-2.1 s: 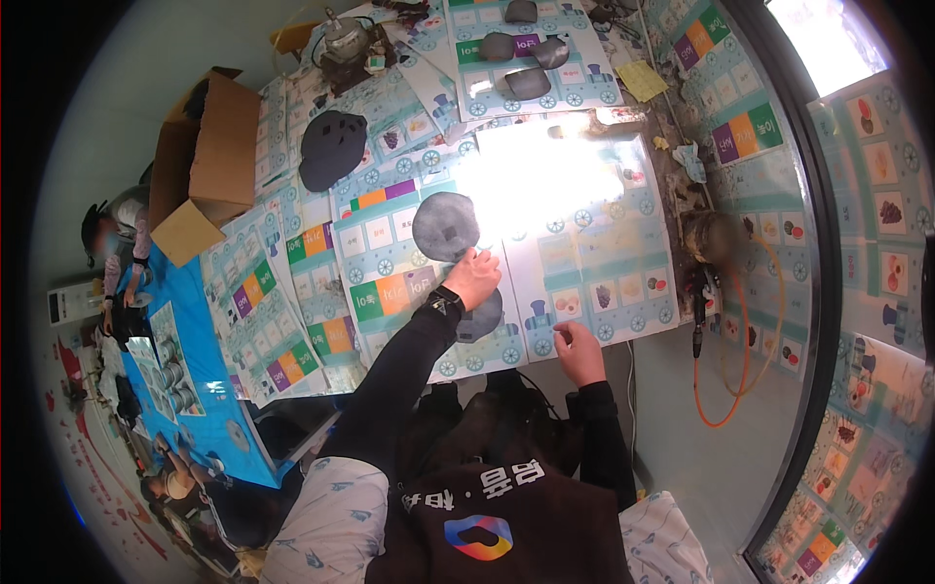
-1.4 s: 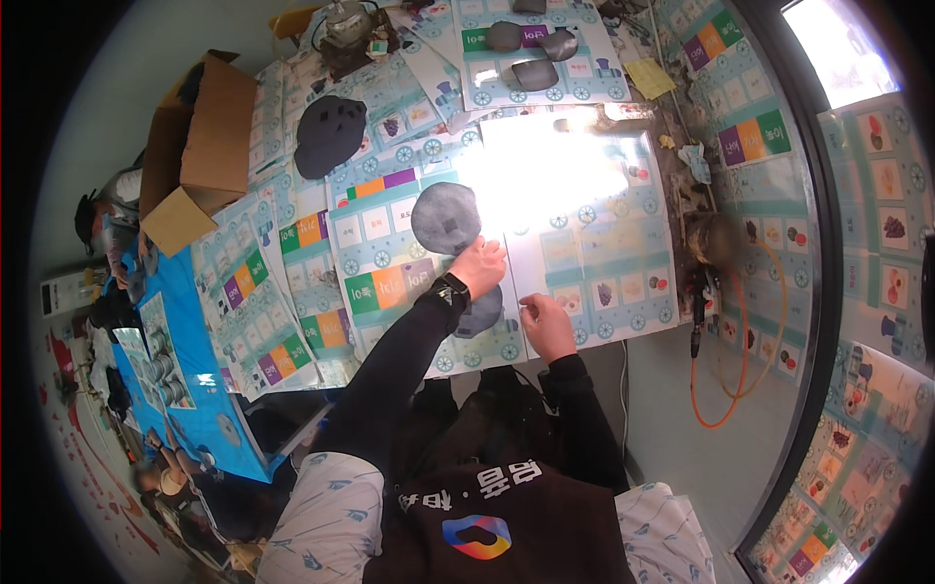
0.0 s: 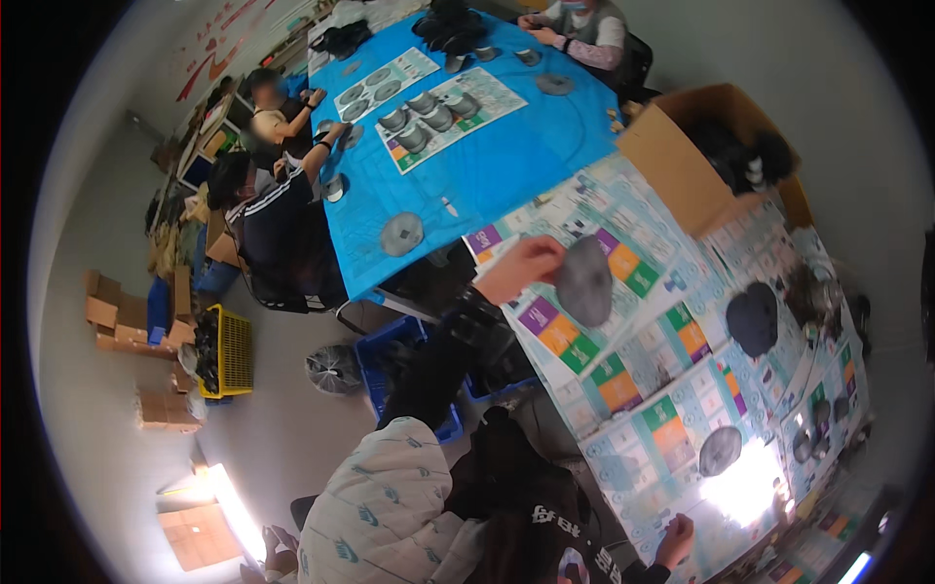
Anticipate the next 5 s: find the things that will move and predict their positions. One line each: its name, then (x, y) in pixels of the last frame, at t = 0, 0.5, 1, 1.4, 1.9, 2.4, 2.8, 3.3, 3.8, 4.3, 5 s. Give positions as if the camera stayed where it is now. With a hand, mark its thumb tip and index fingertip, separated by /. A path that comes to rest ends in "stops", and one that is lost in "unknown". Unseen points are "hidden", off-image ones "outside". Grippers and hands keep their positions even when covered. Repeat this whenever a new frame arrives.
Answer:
round grey fabric piece: (584, 280) (418, 158) (406, 188) stops
round grey fabric piece: (720, 451) (720, 451) (720, 451) (720, 451) (720, 451) (718, 443) (714, 439) (714, 439) (714, 439) (712, 437) (742, 454)
left hand: (565, 264)/(570, 265) (410, 163)/(415, 156) (391, 201)/(391, 195) (379, 207)/(381, 207) (584, 323)/(587, 318) (724, 421)/(730, 415) (685, 435)/(684, 440) (683, 447)/(684, 448) (687, 449)/(689, 452) (690, 444)/(687, 446) (734, 448)/(733, 444)
right hand: (678, 521)/(680, 516) (634, 458)/(637, 454) (622, 445)/(624, 442) (616, 451)/(620, 447) (627, 498)/(630, 496) (625, 567)/(627, 565) (637, 564)/(638, 562) (647, 557)/(648, 554) (647, 556)/(648, 554) (648, 554)/(649, 552) (649, 548)/(650, 545)

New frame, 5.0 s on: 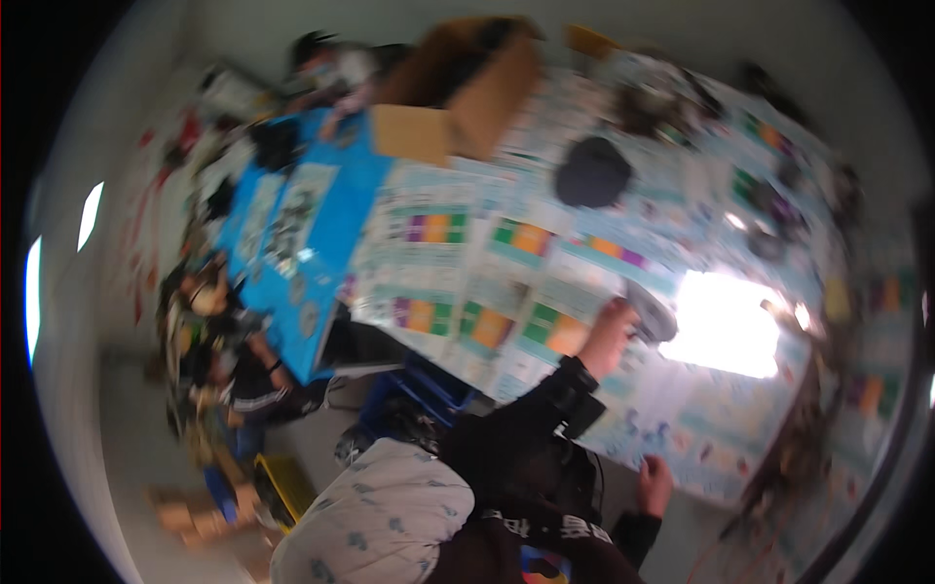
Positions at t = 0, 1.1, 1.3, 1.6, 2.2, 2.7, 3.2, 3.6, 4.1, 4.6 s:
round grey fabric piece: (649, 312) (358, 281) (325, 276) stops
colourful train poster sheet: (419, 257) (419, 257) (419, 257) (419, 257) (419, 257) (431, 259) (447, 250) (438, 251) stops
left hand: (631, 313)/(630, 309) (336, 281)/(345, 277) (311, 280)/(316, 274) (316, 285)/(316, 281) (307, 296)/(307, 291) (372, 311)/(364, 307) (370, 286)/(360, 276) (392, 181)/(379, 164) (394, 61)/(381, 59) (463, 77)/(465, 57)
right hand: (644, 464)/(647, 460) (368, 275)/(369, 259) (335, 267)/(337, 258) (337, 274)/(342, 266) (387, 304)/(389, 299) (484, 316)/(502, 312) (485, 332)/(495, 333) (496, 280)/(504, 274) (505, 238)/(510, 231) (485, 243)/(492, 238)

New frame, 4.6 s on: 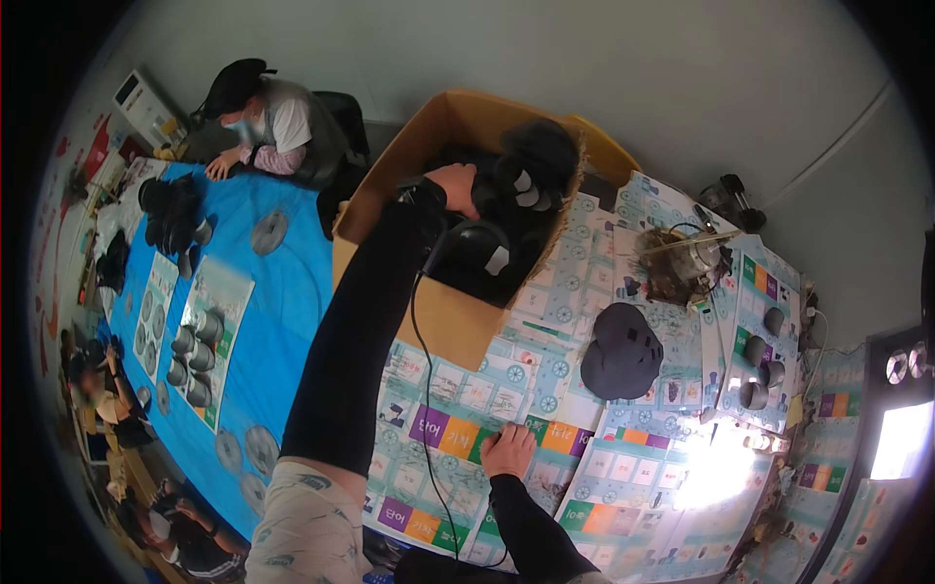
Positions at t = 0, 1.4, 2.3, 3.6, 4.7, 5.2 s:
short stack of black heel pieces: (489, 258) (487, 252) (498, 248) (563, 401) (569, 417) (569, 417)
tall stack of black heel pieces: hidden hidden hidden (416, 241) (411, 262) (412, 259)
left hand: (477, 210)/(474, 169) (459, 233)/(467, 212) (471, 264)/(470, 246) (557, 404)/(541, 403) (396, 282)/(410, 247) (387, 275)/(419, 244)

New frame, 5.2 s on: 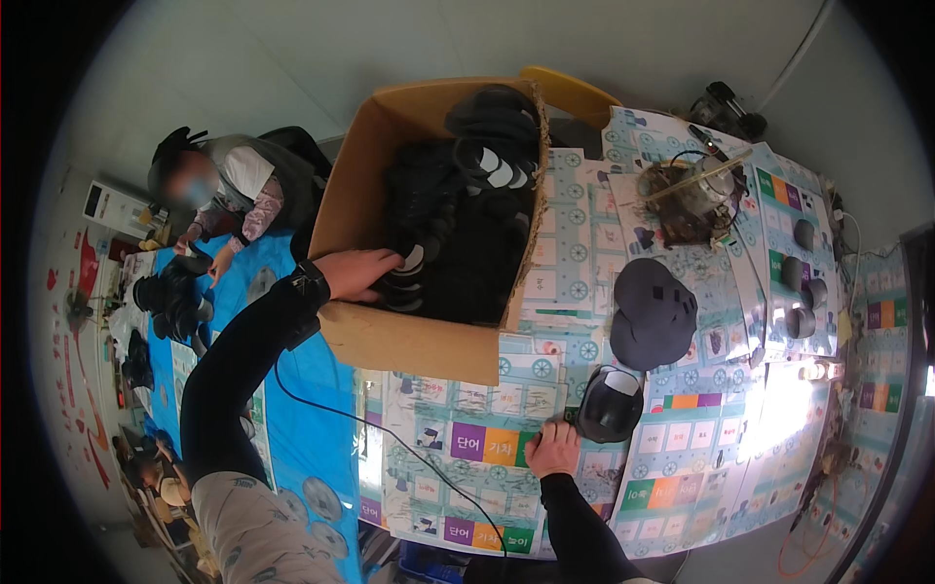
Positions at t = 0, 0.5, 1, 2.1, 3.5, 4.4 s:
tall stack of black heel pieces: (402, 277) (404, 277) (405, 276) (397, 421) (582, 518) (582, 518)
left hand: (377, 307)/(401, 262) (373, 301)/(403, 264) (381, 301)/(397, 262) (401, 473)/(334, 397) outside outside
right hand: (538, 436)/(547, 427) (536, 438)/(545, 429) (534, 438)/(543, 429) (525, 434)/(536, 423) (591, 384)/(595, 357) (574, 548)/(578, 530)

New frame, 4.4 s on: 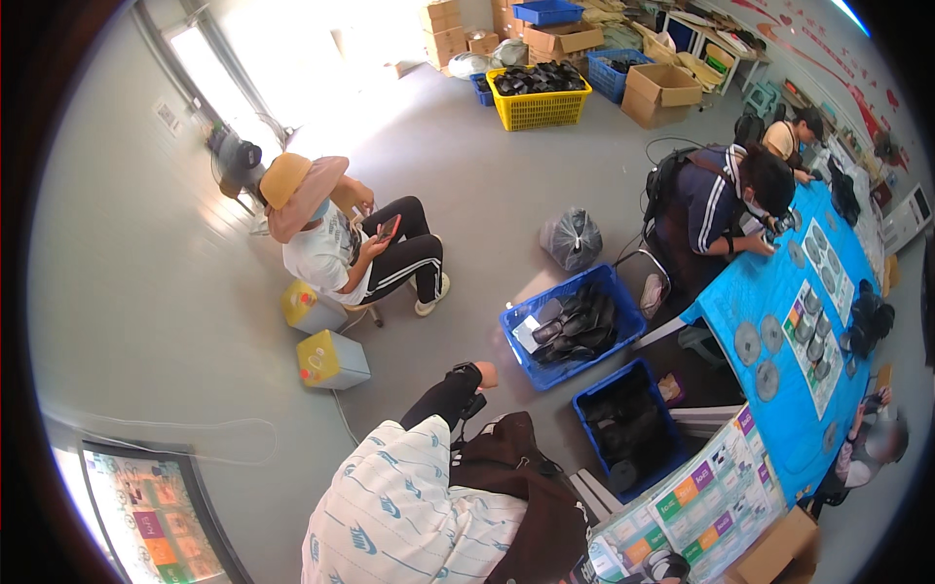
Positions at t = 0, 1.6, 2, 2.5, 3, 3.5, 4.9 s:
left hand: (496, 385)/(488, 384) (432, 400)/(426, 408) (419, 412)/(416, 419) (429, 409)/(422, 391) (463, 409)/(458, 358) (463, 417)/(447, 413) (561, 432)/(570, 415)
right hand: (663, 559)/(662, 562) (644, 467)/(642, 467) (679, 515)/(682, 519) (650, 502)/(668, 498) (648, 512)/(717, 507) (640, 475)/(650, 460) (657, 581)/outside

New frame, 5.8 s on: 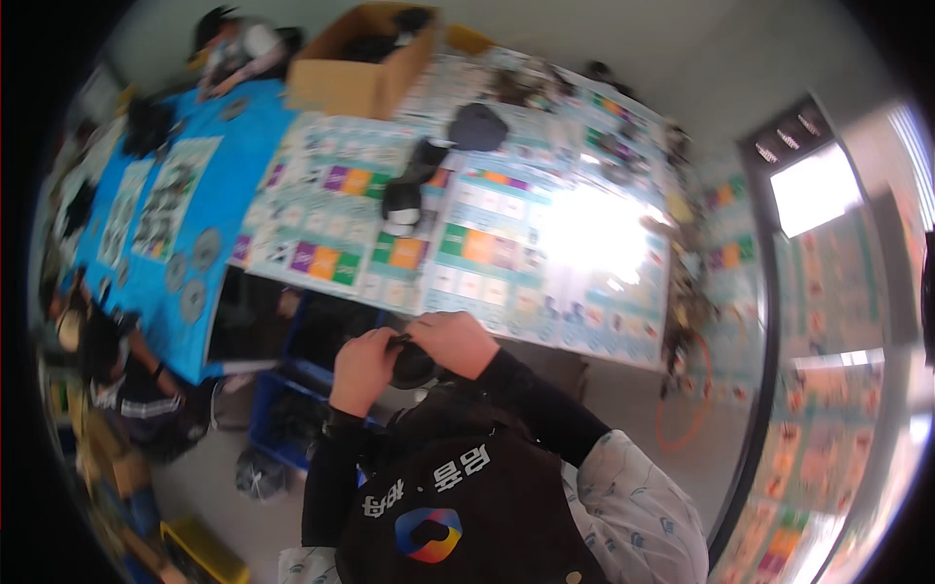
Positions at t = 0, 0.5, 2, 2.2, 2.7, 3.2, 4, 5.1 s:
single black heel piece with white patch: (411, 362) (446, 373) (536, 281) (536, 280) (541, 278) stops
spray gun with orange hose: (672, 365) (672, 365) (569, 281) (565, 283) (571, 275) (579, 279) (573, 284) (570, 295)
left hand: (399, 355)/(389, 332) (418, 372)/(410, 363) (508, 292)/(504, 289) (506, 292)/(504, 288) (513, 292)/(510, 290) (516, 293)/(511, 290) (475, 293)/(474, 293) (491, 289)/(490, 290)
right hand: (424, 341)/(420, 330) (639, 387)/(644, 384) (574, 294)/(570, 288) (571, 293)/(567, 288) (576, 289)/(573, 282) (585, 293)/(581, 288) (575, 294)/(573, 290) (573, 306)/(568, 301)

